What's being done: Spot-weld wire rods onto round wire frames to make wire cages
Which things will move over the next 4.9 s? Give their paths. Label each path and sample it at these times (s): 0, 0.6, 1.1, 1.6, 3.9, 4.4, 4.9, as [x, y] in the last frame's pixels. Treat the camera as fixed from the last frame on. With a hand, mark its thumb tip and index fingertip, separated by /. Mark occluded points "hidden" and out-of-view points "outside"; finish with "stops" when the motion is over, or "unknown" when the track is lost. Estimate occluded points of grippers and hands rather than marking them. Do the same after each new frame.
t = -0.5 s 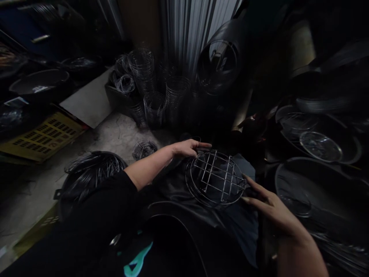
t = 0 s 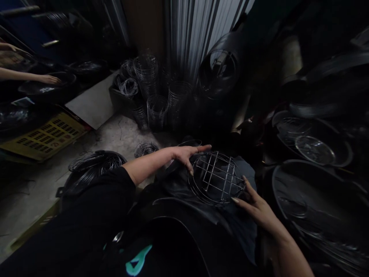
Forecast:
thin wire ring: [217, 180] [221, 167] [222, 177] [222, 176] hidden hidden hidden
thin wire ring: hidden hidden hidden hidden [227, 120] [228, 175] [225, 176]
left hand: [190, 169]/[208, 143] [206, 141]/[218, 125] [208, 156]/[213, 139] [209, 153]/[215, 137] [207, 92]/[211, 84] [204, 151]/[206, 144] [206, 156]/[211, 146]
right hand: [236, 197]/[244, 179] [251, 161]/[250, 150] [249, 176]/[249, 174] [250, 176]/[251, 175] [269, 191]/[269, 185] unknown

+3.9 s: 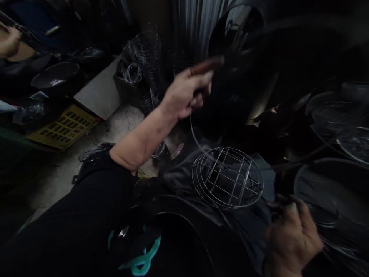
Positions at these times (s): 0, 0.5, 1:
thin wire ring: [239, 112] [235, 177] [233, 176]
left hand: [211, 73]/[218, 60] [209, 147]/[212, 139] [211, 153]/[218, 140]

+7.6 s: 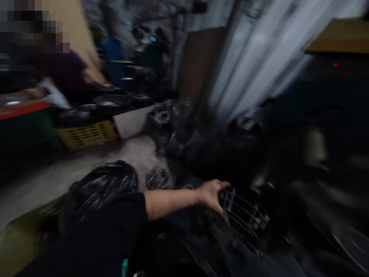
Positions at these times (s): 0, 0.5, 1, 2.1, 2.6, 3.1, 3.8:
round wire cage frame: [243, 213] [251, 214] [259, 206] [271, 186] [270, 183] [264, 187] [254, 209]
bunch of short wire rods: hidden hidden hidden hidden [303, 244] [305, 268] hidden
left hand: [235, 225]/[236, 191] [243, 222]/[249, 188] [248, 214]/[251, 182] [261, 191]/[261, 166] [266, 187]/[261, 161] [244, 191]/[240, 172] [244, 212]/[247, 185]

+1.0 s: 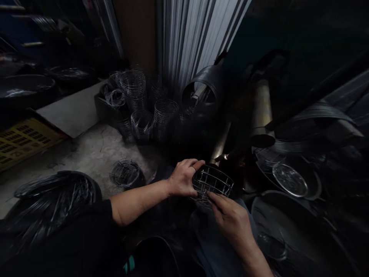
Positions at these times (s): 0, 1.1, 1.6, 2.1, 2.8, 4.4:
round wire cage frame: [212, 186] [222, 161] [222, 157] [218, 161] [208, 192] [220, 160]
bunch of short wire rods: hidden hidden [248, 203] [249, 227] hidden [235, 173]
left hand: [203, 197]/[205, 162] [214, 168]/[214, 141] [218, 163]/[214, 134] [201, 171]/[198, 150] [198, 198]/[201, 166] [212, 166]/[208, 140]
right hand: [217, 201]/[207, 194] [227, 168]/[220, 165] [245, 207]/[248, 200] [253, 234]/[253, 220] [210, 197]/[205, 196] [235, 177]/[235, 165]

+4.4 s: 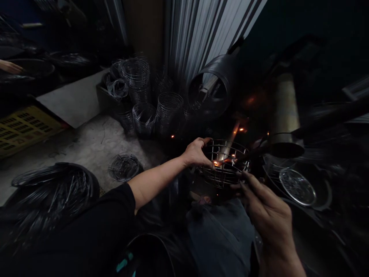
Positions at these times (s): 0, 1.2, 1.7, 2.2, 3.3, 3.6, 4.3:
round wire cage frame: [225, 163] [212, 191] [222, 178] [225, 174] [224, 164] [210, 186] [218, 185]
left hand: [216, 169]/[213, 140] [202, 196]/[206, 164] [211, 184]/[213, 154] [213, 180]/[215, 150] [206, 173]/[202, 151] [192, 192]/[194, 156] [207, 195]/[209, 159]
right hand: [242, 186]/[243, 172] [216, 208]/[211, 193] [227, 192]/[221, 185] [229, 184]/[223, 178] [221, 221]/[216, 203] [207, 232]/[202, 216] [224, 200]/[216, 193]

